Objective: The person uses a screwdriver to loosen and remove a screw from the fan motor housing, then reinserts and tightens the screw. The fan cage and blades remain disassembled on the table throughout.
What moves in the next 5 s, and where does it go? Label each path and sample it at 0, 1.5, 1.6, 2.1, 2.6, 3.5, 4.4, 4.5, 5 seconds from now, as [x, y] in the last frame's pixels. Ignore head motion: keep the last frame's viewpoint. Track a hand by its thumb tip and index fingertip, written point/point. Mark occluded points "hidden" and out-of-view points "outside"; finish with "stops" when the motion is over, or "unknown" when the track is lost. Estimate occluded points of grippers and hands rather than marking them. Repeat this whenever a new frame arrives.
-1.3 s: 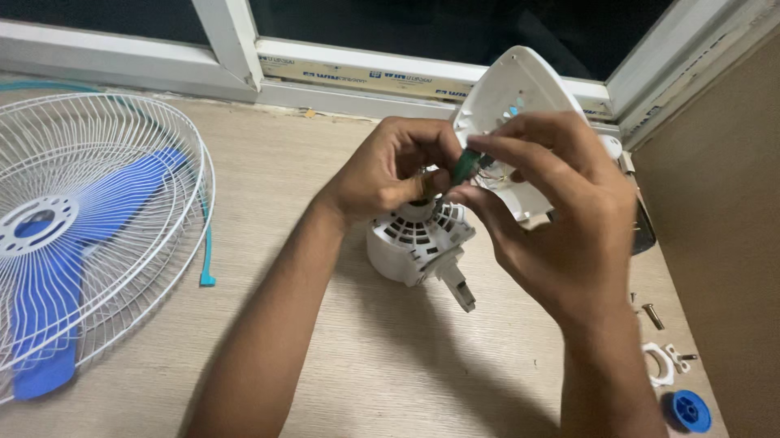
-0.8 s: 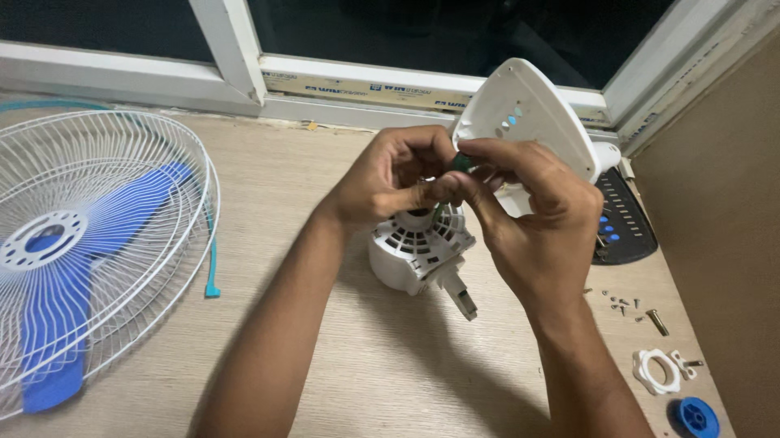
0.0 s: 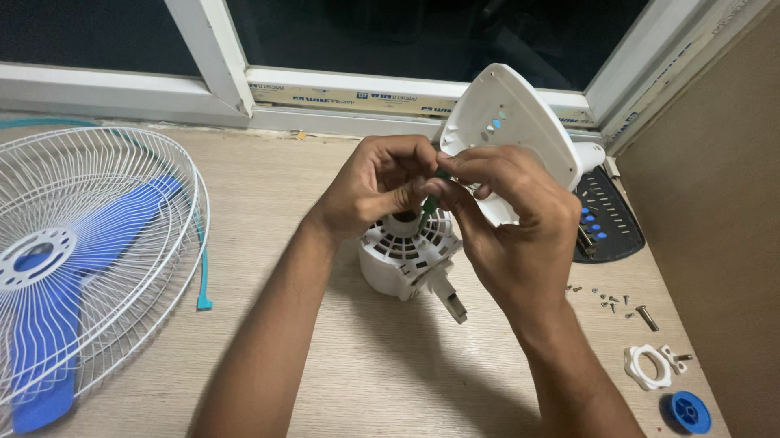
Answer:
left hand: [434, 196]/[431, 191] [433, 204]/[444, 185] [432, 205]/[445, 181] [434, 206]/[447, 181] [429, 206]/[444, 188] [417, 179]/[437, 198] [428, 199]/[444, 190] [430, 201]/[439, 194] [429, 204]/[442, 186]
right hand: [431, 184]/[444, 172] [443, 188]/[441, 167] [436, 187]/[440, 172] [444, 190]/[442, 172] [435, 188]/[438, 173] [443, 189]/[435, 168] [438, 186]/[425, 167] [432, 194]/[430, 169] [438, 188]/[433, 164]

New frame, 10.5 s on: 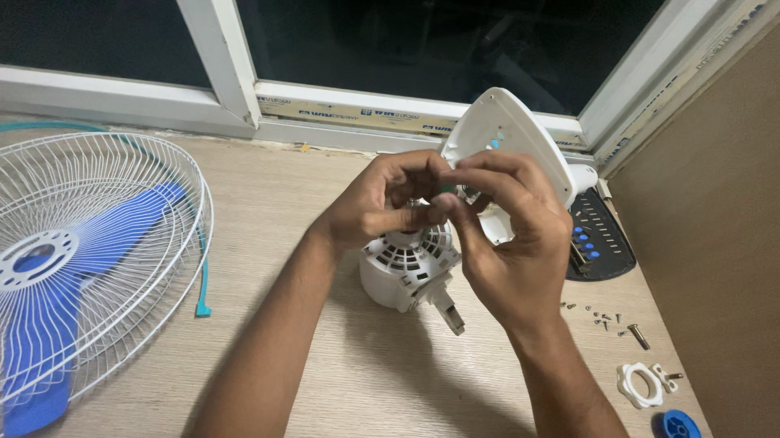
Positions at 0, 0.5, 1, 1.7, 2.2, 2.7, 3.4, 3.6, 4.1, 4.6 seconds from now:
green-handled screwdriver: [442, 197] [443, 199] [449, 196] [449, 194] [445, 195] [447, 193] [468, 197] [466, 199] [481, 209] [467, 231]
left hand: [441, 221]/[451, 200] [448, 227]/[445, 210] [442, 231]/[450, 198] [435, 221]/[446, 201] [443, 220]/[449, 197] [444, 228]/[450, 199] [403, 193]/[450, 186] stops
right hand: [446, 206]/[451, 186] [432, 201]/[449, 179] [440, 202]/[452, 178] [448, 198]/[451, 174] [440, 201]/[444, 176] [439, 202]/[444, 171] [482, 173]/[483, 160] [477, 177]/[478, 168] [500, 187]/[495, 179] [487, 215]/[478, 209]

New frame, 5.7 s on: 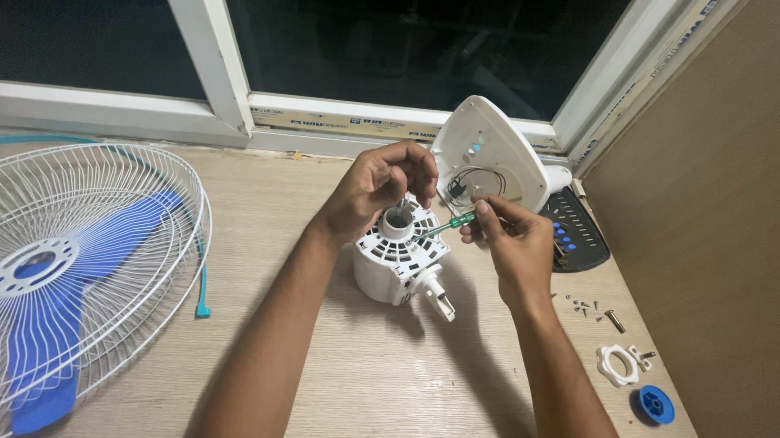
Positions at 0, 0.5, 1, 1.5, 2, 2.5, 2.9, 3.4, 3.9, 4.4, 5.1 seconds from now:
green-handled screwdriver: [461, 221] [459, 218] [466, 226] [465, 234] [470, 237] [467, 236] [464, 240] [485, 235] [500, 244] [503, 243] [493, 242]
left hand: [395, 182]/[432, 180] [395, 182]/[431, 184] [396, 183]/[432, 181] [396, 185]/[432, 183] [393, 185]/[432, 182] [394, 182]/[429, 179] [406, 183]/[430, 179] [407, 247]/[417, 216] [411, 250]/[417, 245] [397, 245]/[414, 231] [414, 247]/[420, 222]
right hand: [479, 205]/[474, 197] [476, 200]/[470, 194] [488, 210]/[487, 201] [488, 225]/[487, 217] [493, 228]/[490, 220] [492, 225]/[483, 218] [490, 235]/[480, 228] [514, 233]/[506, 229] [527, 238]/[515, 239] [531, 240]/[519, 241] [521, 238]/[507, 240]

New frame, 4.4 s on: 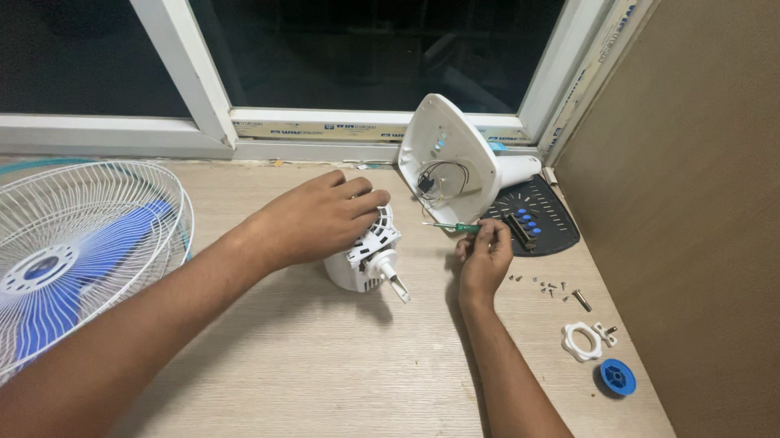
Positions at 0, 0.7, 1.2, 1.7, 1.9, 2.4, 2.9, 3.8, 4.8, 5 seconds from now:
green-handled screwdriver: [463, 227] [455, 228] [470, 226] [557, 262] [547, 263] [522, 263] [518, 263] hidden hidden [563, 259]
small metal screw: hidden hidden hidden hidden hidden [483, 255] [489, 266] [520, 273] [520, 273] hidden
left hand: [349, 232]/[365, 218] [365, 232]/[369, 209] [445, 245]/[450, 239] [497, 295]/[511, 276] [493, 279]/[495, 272] [489, 262]/[487, 267] stops
right hand: [488, 222]/[478, 224] [480, 222]/[469, 225] [494, 219]/[484, 221] [571, 220]/[556, 224] [536, 230]/[529, 237] [497, 266]/[489, 251] [490, 268]/[492, 261] [540, 272]/[534, 260] [536, 269]/[530, 257] [527, 248]/[528, 235]

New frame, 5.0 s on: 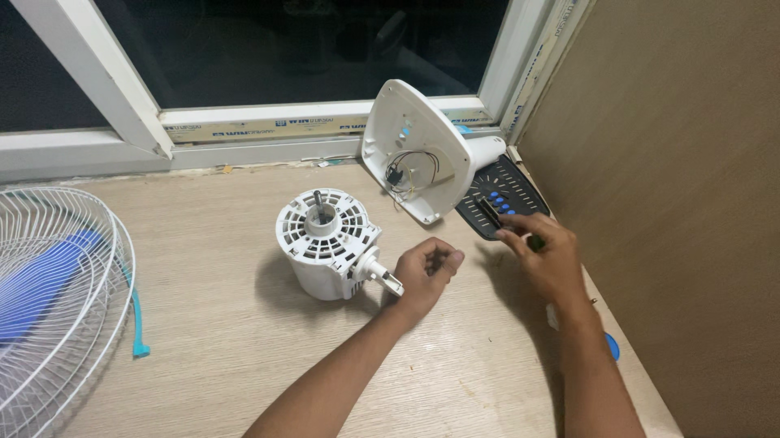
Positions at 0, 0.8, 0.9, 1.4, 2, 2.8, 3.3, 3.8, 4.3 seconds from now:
green-handled screwdriver: [535, 243] [464, 289] [467, 285] [465, 284] [466, 280] [468, 281] [466, 280] [444, 261] [439, 249]
white fan motor housing: [324, 245] [324, 245] [324, 245] [318, 248] [320, 249] [334, 244] [341, 240] [331, 246] [329, 246]
left hand: [465, 254]/[459, 261] [322, 253]/[279, 219] [304, 258]/[256, 208] [351, 300]/[268, 213] [346, 297]/[276, 217] [342, 295]/[290, 220] [312, 278]/[301, 218] [347, 281]/[289, 234] [363, 296]/[287, 236]
right hand: [498, 236]/[498, 222] [471, 236]/[444, 258] [480, 230]/[445, 263] [484, 228]/[459, 266] [485, 227]/[457, 265] [486, 226]/[456, 262] [484, 228]/[451, 261] [459, 236]/[441, 254] [437, 245]/[416, 238]

